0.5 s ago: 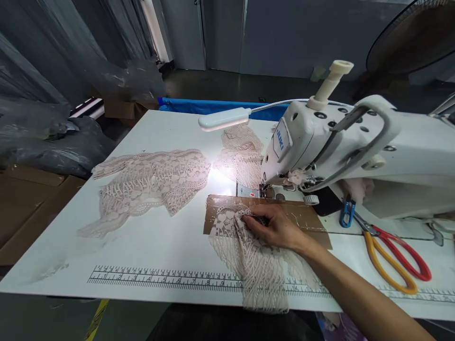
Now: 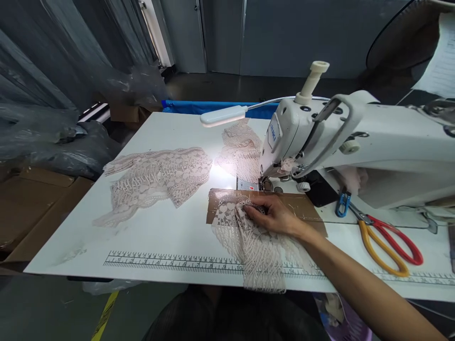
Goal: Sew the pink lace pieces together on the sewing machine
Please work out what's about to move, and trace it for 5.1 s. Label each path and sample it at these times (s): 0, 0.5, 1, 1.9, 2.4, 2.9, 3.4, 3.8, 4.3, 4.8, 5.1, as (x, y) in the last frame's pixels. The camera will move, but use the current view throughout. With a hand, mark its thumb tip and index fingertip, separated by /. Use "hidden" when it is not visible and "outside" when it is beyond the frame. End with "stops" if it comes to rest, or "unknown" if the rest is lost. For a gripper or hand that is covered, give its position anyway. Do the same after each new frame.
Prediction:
pink lace piece: (256, 242) (257, 245) outside (267, 212) (245, 226) (240, 225) (241, 222) (239, 221) (239, 218) (239, 216) (239, 213)
right hand: (245, 210)/(259, 220) (247, 227)/(250, 231) outside/(316, 332) (286, 201)/(288, 193) (265, 197)/(253, 189) (269, 209)/(256, 199) (266, 208)/(254, 196) (266, 208)/(256, 195) (268, 212)/(254, 202) (270, 215)/(256, 200) (271, 216)/(257, 202)

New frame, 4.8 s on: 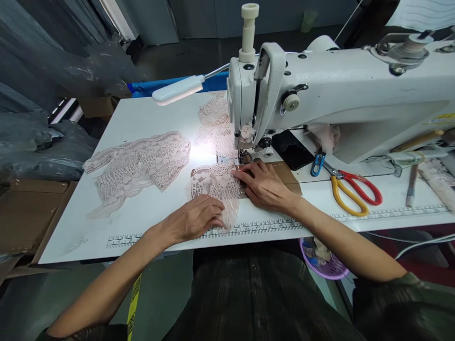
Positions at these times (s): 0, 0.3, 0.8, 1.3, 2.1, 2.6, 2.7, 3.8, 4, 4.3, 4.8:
pink lace piece: (218, 190) (217, 188) (216, 187) (217, 186) (218, 188) (218, 200) (218, 200) (224, 191) stops
left hand: (223, 222)/(223, 217) (218, 221)/(223, 220) (217, 218)/(223, 213) (218, 216)/(219, 216) (219, 223)/(219, 217) (233, 184)/(236, 173) (232, 185)/(236, 174) (235, 176)/(238, 163) stops
right hand: (248, 185)/(235, 174) (249, 186)/(236, 176) (247, 186)/(236, 175) (256, 177)/(240, 172) (250, 192)/(234, 190) (249, 191)/(233, 190) (249, 191)/(233, 190) (248, 183)/(237, 181) stops

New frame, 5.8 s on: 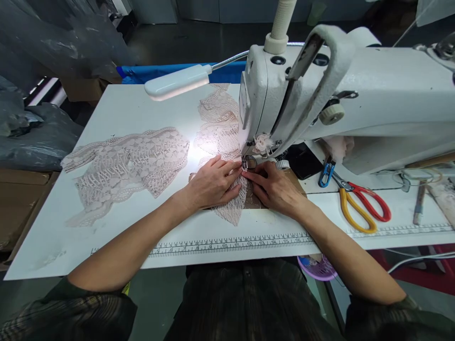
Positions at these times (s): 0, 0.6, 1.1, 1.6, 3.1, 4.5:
pink lace piece: (227, 189) (230, 184) (230, 182) (226, 181) (227, 174) (221, 170)
left hand: (241, 187)/(242, 173) (240, 174)/(241, 161) (232, 185)/(233, 173) (232, 195)/(228, 201) (237, 206)/(239, 205) (237, 197)/(240, 199)
right hand: (253, 185)/(243, 175) (252, 186)/(242, 176) (267, 178)/(253, 170) (248, 209)/(240, 195) (255, 186)/(242, 179) (253, 184)/(241, 176)

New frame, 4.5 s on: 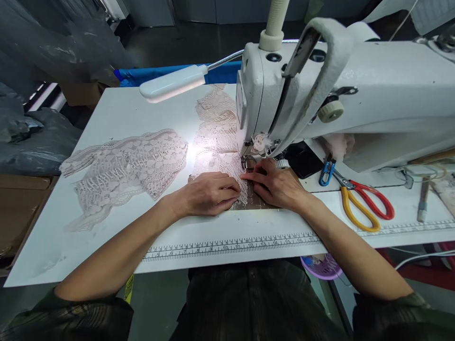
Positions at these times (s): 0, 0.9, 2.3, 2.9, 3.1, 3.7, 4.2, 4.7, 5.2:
pink lace piece: (220, 170) (221, 165) (221, 166) (218, 160) (217, 155) (214, 151) stops
left hand: (237, 198)/(240, 200) (240, 187)/(242, 189) (242, 193)/(243, 189) (241, 188)/(241, 181) (240, 187)/(240, 181) (240, 187)/(240, 170) (241, 184)/(240, 170) (241, 185)/(241, 172) (238, 181)/(241, 171)
right hand: (253, 184)/(241, 177) (265, 175)/(251, 169) (256, 185)/(242, 179) (256, 186)/(242, 181) (256, 185)/(241, 179) (258, 178)/(249, 175) (259, 173)/(256, 172) (261, 172)/(260, 174) (261, 172)/(260, 174)

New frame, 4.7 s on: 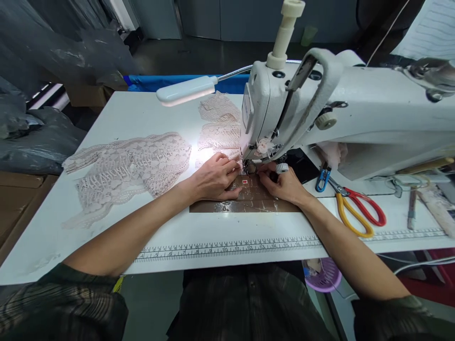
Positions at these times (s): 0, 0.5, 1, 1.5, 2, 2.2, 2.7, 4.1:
right hand: (262, 177)/(260, 178) (262, 177)/(261, 179) (260, 177)/(260, 180) (247, 184)/(242, 173) (257, 182)/(248, 178) (259, 182)/(253, 180) (263, 171)/(256, 179) (257, 177)/(258, 175)

